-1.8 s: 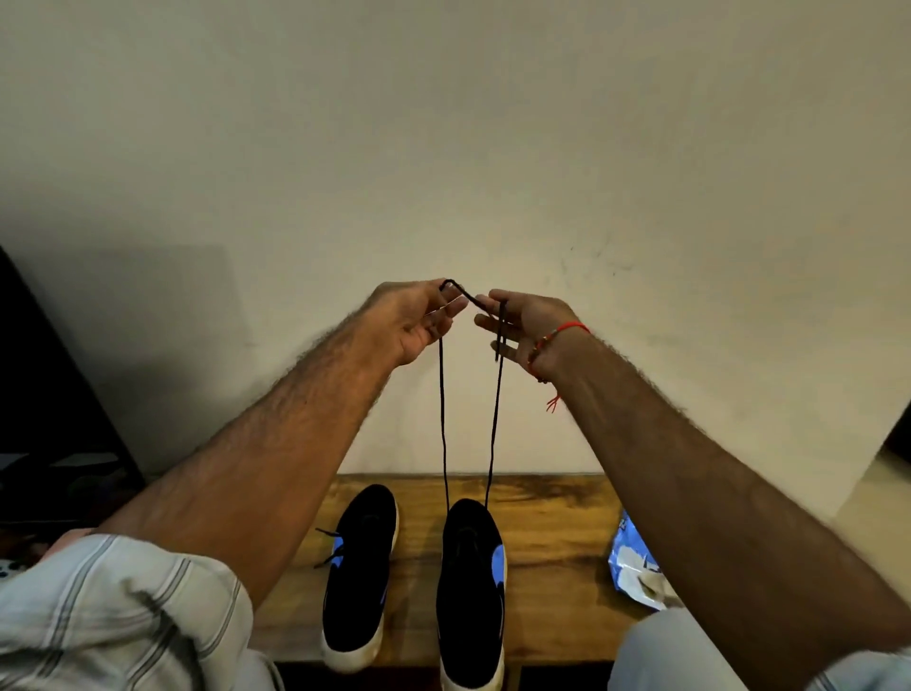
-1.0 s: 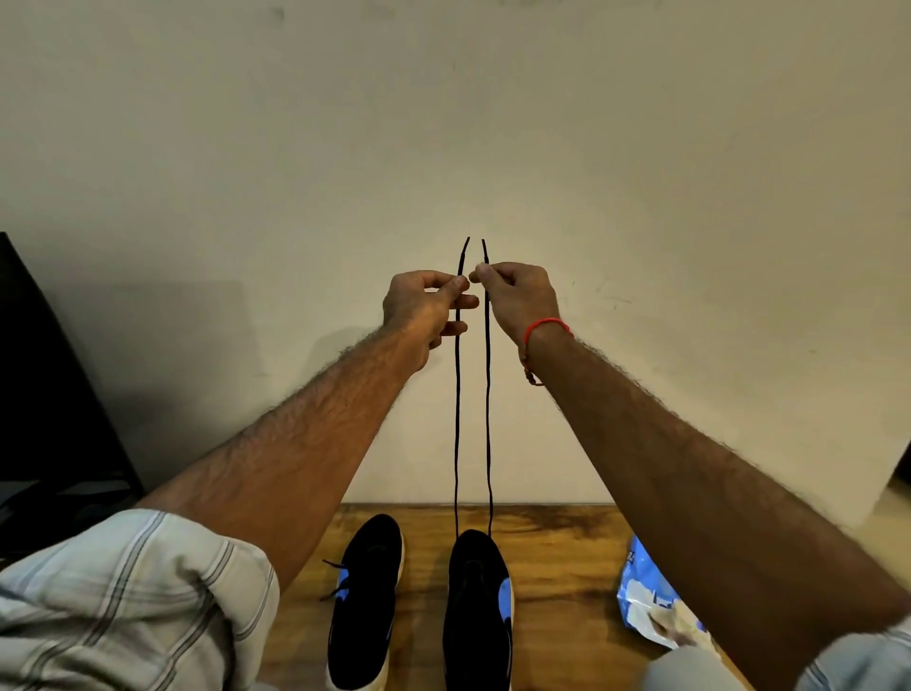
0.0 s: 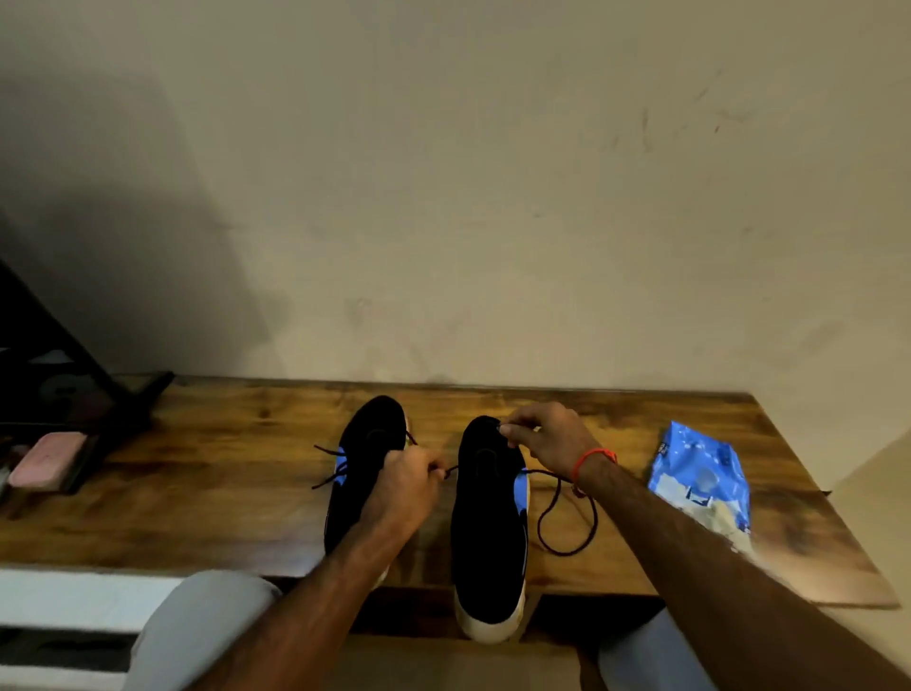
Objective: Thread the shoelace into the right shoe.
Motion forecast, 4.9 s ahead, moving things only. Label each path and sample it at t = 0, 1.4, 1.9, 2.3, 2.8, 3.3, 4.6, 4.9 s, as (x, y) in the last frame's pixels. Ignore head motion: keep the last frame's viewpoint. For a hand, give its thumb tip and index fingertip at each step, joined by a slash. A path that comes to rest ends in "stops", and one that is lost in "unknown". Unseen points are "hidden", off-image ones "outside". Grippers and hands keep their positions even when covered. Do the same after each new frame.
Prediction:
black shoelace: (548, 499) (540, 522) (539, 531) (537, 534) (532, 533) (466, 473) (434, 476) (444, 474)
left hand: (436, 469)/(446, 472) (489, 467)/(450, 485) (483, 475)/(470, 481) (465, 466)/(468, 469) (466, 467)/(470, 468) (457, 472)/(461, 478) (439, 406)/(431, 422) (441, 455)/(431, 460)
right hand: (505, 428)/(502, 433) (510, 436)/(508, 438) (493, 459)/(491, 460) (485, 465)/(486, 469) (484, 472)/(483, 475) (466, 464)/(472, 456) (460, 482)/(470, 462) (461, 487)/(470, 463)

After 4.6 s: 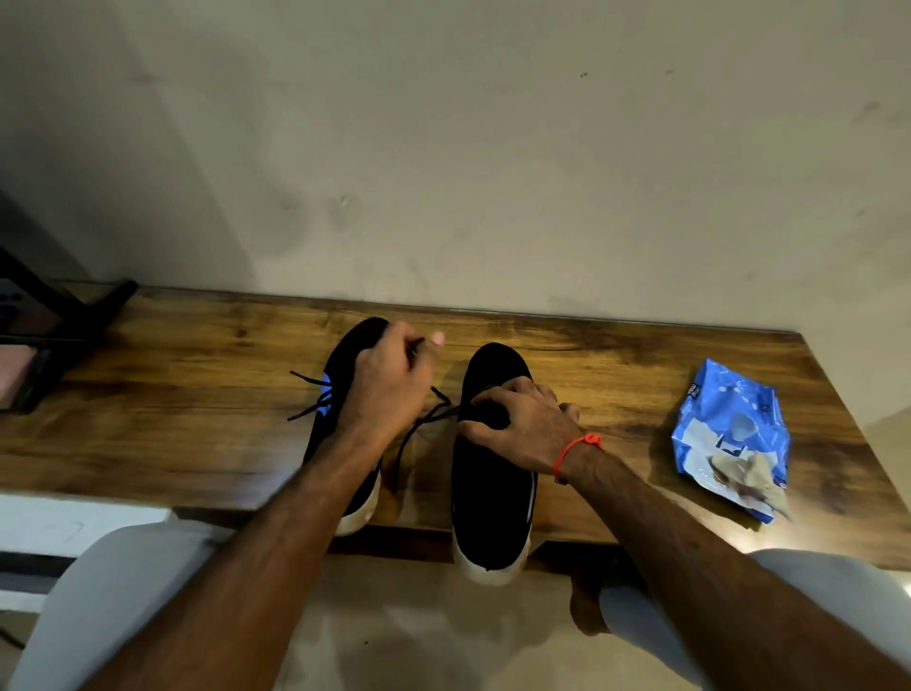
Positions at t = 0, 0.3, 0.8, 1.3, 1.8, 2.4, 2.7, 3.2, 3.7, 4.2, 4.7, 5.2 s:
black shoelace: (430, 415) (442, 411) (444, 410) (443, 414) (447, 417) (450, 413) (439, 436) (445, 425) (439, 449) (439, 484) (425, 420) (453, 426)
left hand: (439, 333)/(429, 351) (440, 389)/(427, 395) (433, 452)/(419, 442) (419, 422)/(408, 422) (424, 413)/(424, 417) (437, 405)/(440, 399) (461, 364)/(443, 352) (439, 349)/(425, 343) (497, 372)/(496, 350) (501, 390)/(500, 393) (499, 405)/(496, 410) (427, 373)/(430, 375)
right hand: (461, 421)/(473, 397) (462, 426)/(473, 399) (472, 422)/(482, 391) (474, 424)/(480, 393) (473, 424)/(479, 394) (469, 424)/(478, 394) (454, 393)/(459, 388) (502, 361)/(493, 357) (502, 351)/(498, 364) (493, 413)/(506, 404) (531, 416)/(510, 414) (541, 413)/(521, 410)

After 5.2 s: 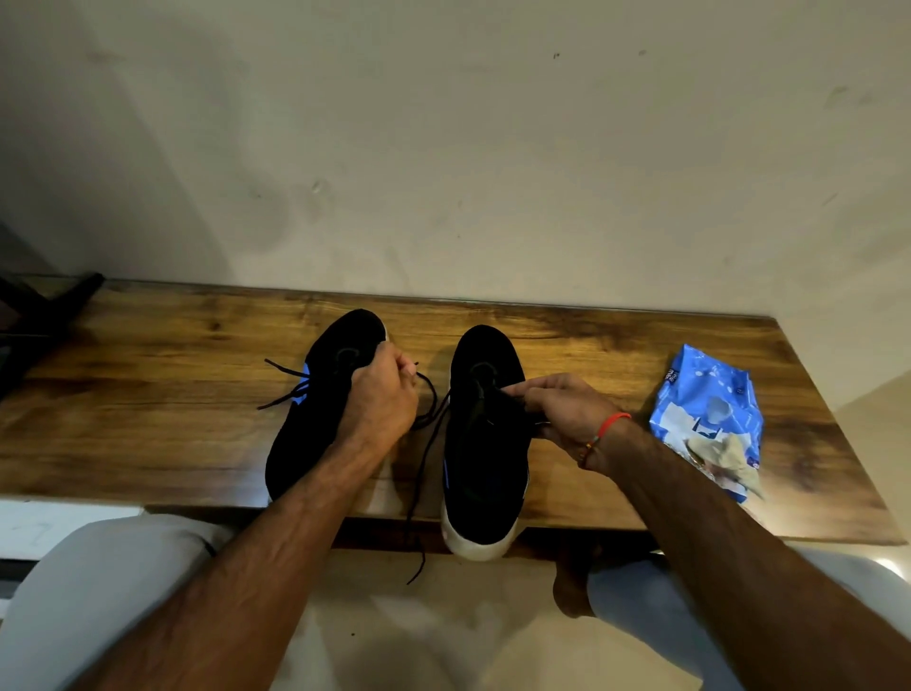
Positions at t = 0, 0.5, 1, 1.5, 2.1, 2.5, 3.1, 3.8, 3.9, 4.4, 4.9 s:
black shoelace: (433, 416) (434, 423) (407, 414) (406, 413) (401, 414) (401, 416) (403, 414) (398, 414) stops
left hand: (406, 363)/(409, 365) (430, 375)/(435, 377) (484, 393)/(482, 393) (493, 393)/(487, 393) (487, 395)/(487, 399) (487, 398)/(490, 406) (484, 397)/(483, 404) (482, 399)/(478, 395) (478, 396)/(474, 394) (477, 401)/(482, 400) (478, 401)/(476, 394)
right hand: (521, 401)/(501, 398) (509, 398)/(497, 405) (511, 402)/(495, 405) (515, 405)/(497, 405) (508, 400)/(496, 402) (512, 406)/(494, 404) (489, 411)/(485, 406) (506, 412)/(489, 405) (502, 410)/(485, 404) stops

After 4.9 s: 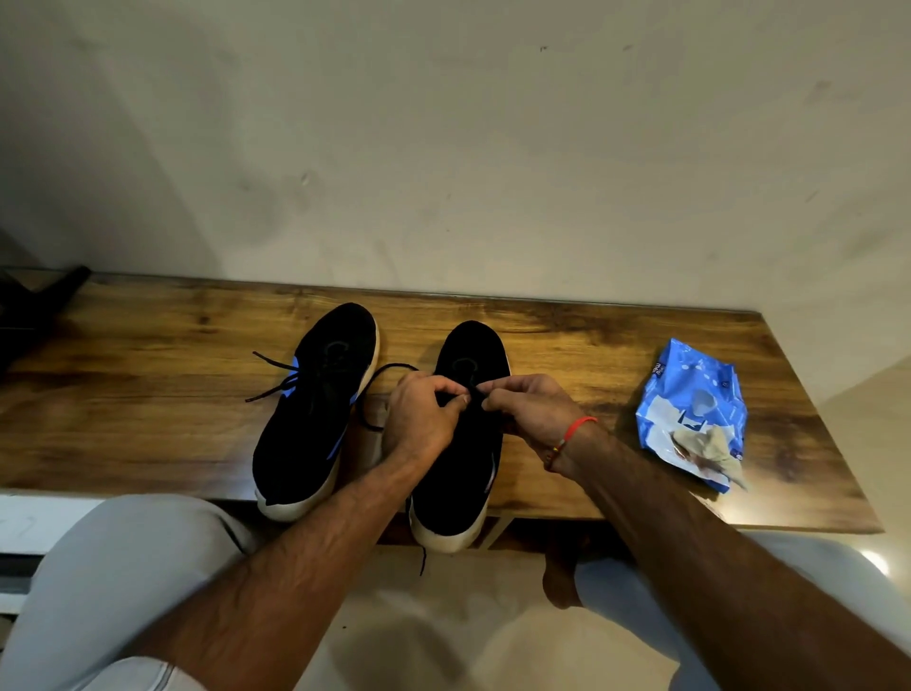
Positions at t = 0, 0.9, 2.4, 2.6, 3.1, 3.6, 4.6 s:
black shoelace: (384, 403) (466, 403) (473, 376) (488, 383) (489, 384) (509, 388) (561, 356)
left hand: (466, 394)/(464, 387) (463, 404)/(435, 379) (422, 370)/(410, 380) (414, 370)/(404, 386) (422, 390)/(407, 391) (418, 388)/(410, 384) (430, 388)/(419, 387)
right hand: (485, 407)/(477, 397) (504, 378)/(502, 383) (468, 383)/(472, 376) (475, 382)/(473, 382) (489, 380)/(485, 384) (519, 388)/(527, 377) (480, 387)/(478, 386)

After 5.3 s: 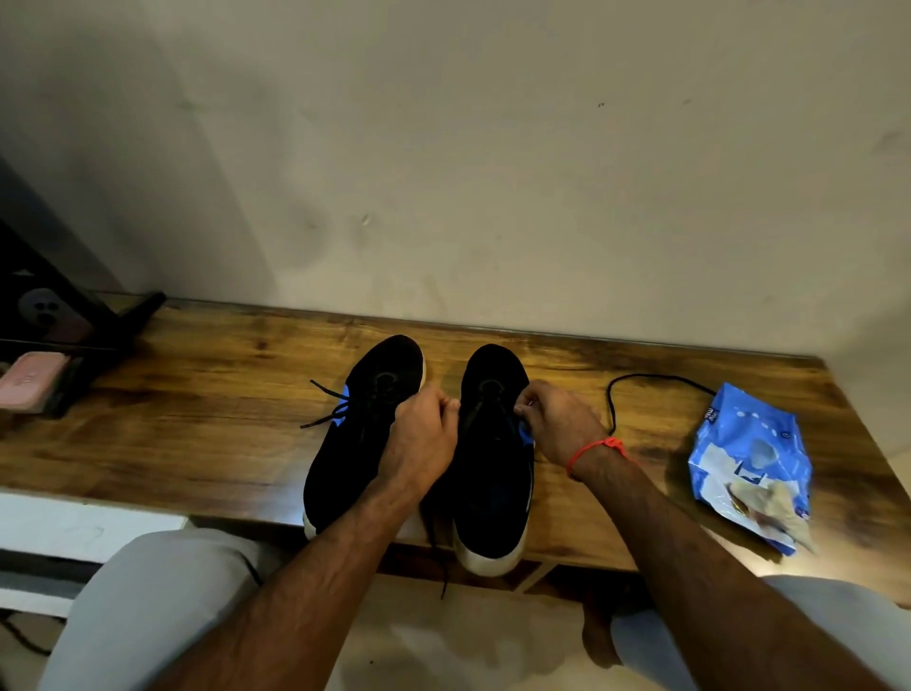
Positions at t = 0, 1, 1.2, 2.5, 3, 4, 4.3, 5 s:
black shoelace: (609, 399) (516, 222) (512, 191) (566, 257) (548, 411) (550, 442) (549, 443) (479, 408)
left hand: (452, 397)/(447, 411) (444, 112)/(473, 91) (458, 2)/outside (443, 85)/(451, 82) (423, 443)/(427, 442) (460, 405)/(465, 406) stops
right hand: (520, 406)/(519, 413) (576, 131)/(530, 77) outside (548, 109)/(533, 105) (526, 371)/(522, 379) (527, 378)/(523, 383) (521, 384)/(518, 382) (495, 403)/(498, 406)

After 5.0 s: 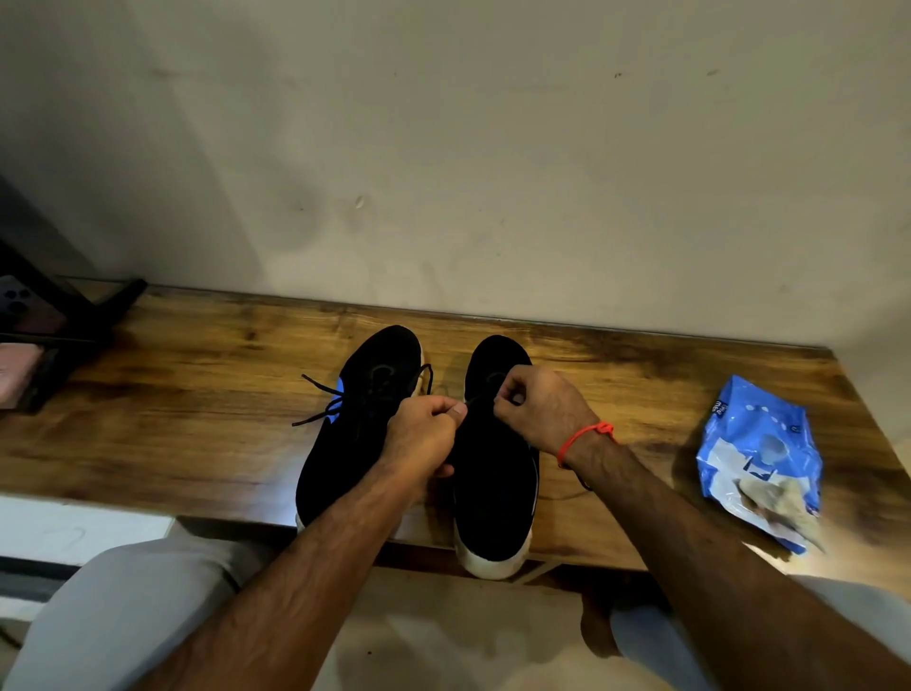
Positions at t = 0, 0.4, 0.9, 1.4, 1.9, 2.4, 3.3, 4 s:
black shoelace: (481, 403) (476, 409) (476, 410) (473, 414) (471, 414) (450, 393) (452, 445) (450, 449)
left hand: (459, 403)/(469, 403) (462, 402)/(468, 400) (463, 402)/(470, 403) (456, 397)/(470, 409) (466, 416)/(471, 416) (380, 328)/(393, 326) (472, 381)/(447, 382) (456, 396)/(460, 406)
right hand: (497, 398)/(500, 401) (485, 403)/(483, 402) (483, 405)/(480, 409) (477, 413)/(481, 417) (477, 414)/(482, 415) (471, 409)/(476, 399) (474, 410)/(477, 397) (475, 420)/(477, 406)

